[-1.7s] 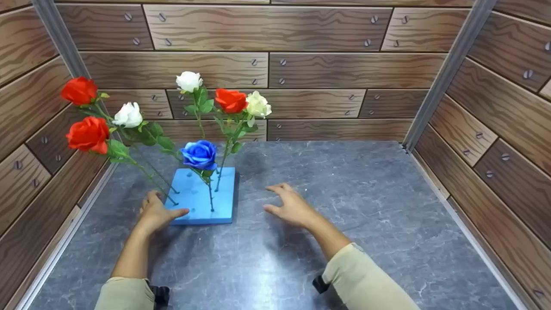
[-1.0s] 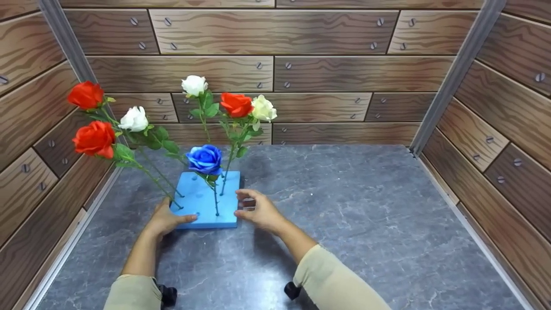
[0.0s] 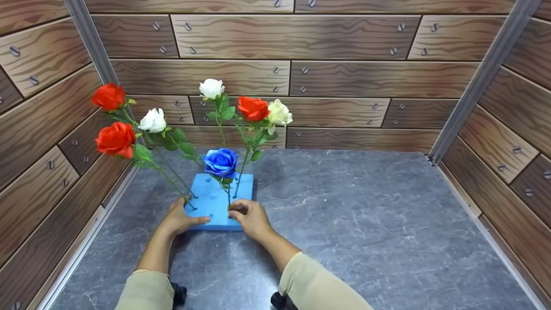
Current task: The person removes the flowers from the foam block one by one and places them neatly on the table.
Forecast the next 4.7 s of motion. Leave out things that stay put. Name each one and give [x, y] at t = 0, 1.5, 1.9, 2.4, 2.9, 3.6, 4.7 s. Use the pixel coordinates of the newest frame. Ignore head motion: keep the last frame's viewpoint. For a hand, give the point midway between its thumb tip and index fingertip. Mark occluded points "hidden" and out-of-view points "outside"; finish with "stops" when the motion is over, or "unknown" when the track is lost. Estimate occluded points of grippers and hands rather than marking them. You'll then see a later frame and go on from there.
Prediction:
blue rose: [226, 182] [238, 165] [258, 161] [274, 161] [281, 163] [285, 171] [283, 184]
right hand: [238, 213] [241, 202] [258, 201] [271, 200] [279, 205] [287, 215] [288, 225]

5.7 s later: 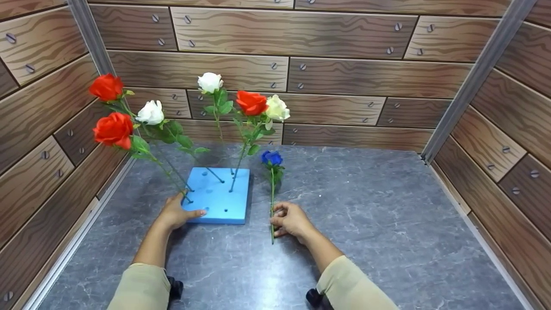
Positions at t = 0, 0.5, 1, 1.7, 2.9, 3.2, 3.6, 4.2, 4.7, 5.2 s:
right hand: [279, 219] [277, 219] [275, 219] [275, 220] [259, 197] [254, 185] [247, 181] [241, 184] stops

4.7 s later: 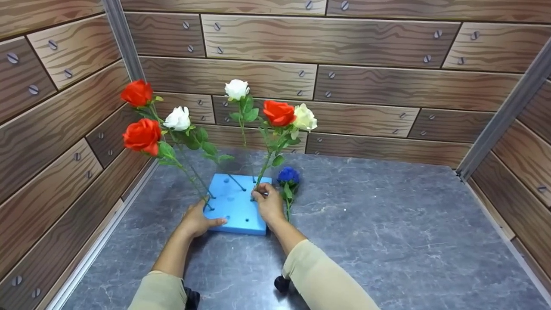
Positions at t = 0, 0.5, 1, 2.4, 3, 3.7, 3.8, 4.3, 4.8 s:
red rose: [271, 148] [271, 150] [268, 148] [274, 140] [282, 142] [291, 147] [294, 149] [304, 153] [313, 157]
right hand: [262, 195] [262, 195] [262, 193] [271, 195] [280, 198] [288, 206] [289, 207] [297, 210] [303, 213]

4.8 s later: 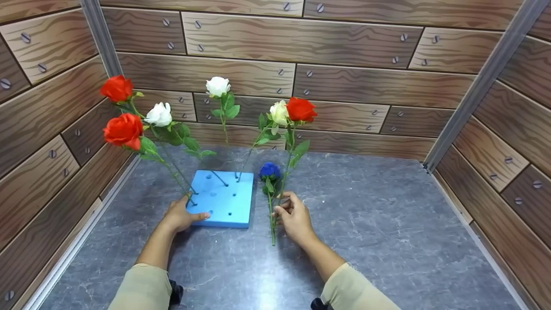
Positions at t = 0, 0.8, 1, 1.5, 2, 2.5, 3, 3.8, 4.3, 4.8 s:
red rose: [293, 151] [302, 153] [305, 155] [305, 161] [297, 170] [296, 176] [297, 182] [291, 187] stops
right hand: [284, 205] [294, 207] [297, 210] [301, 214] [299, 221] [300, 225] stops

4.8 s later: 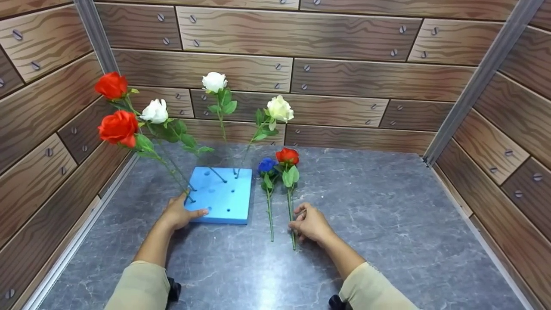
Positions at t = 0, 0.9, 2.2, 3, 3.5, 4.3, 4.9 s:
pale yellow rose: [262, 133] [262, 133] [262, 133] [262, 133] [262, 134] [263, 145] [261, 147]
right hand: [299, 222] [287, 213] [258, 183] [254, 170] [249, 170] stops

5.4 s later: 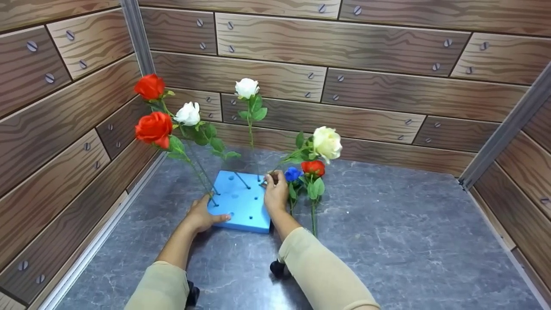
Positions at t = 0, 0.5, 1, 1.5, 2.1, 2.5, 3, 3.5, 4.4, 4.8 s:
pale yellow rose: [300, 156] [299, 144] [294, 143] [290, 147] [291, 154] [294, 157] [303, 162] [308, 163] [323, 171] [330, 176]
right hand: [275, 178] [277, 178] [279, 182] [281, 189] [286, 197] [290, 201] [299, 207] [305, 210] [321, 219] [329, 223]

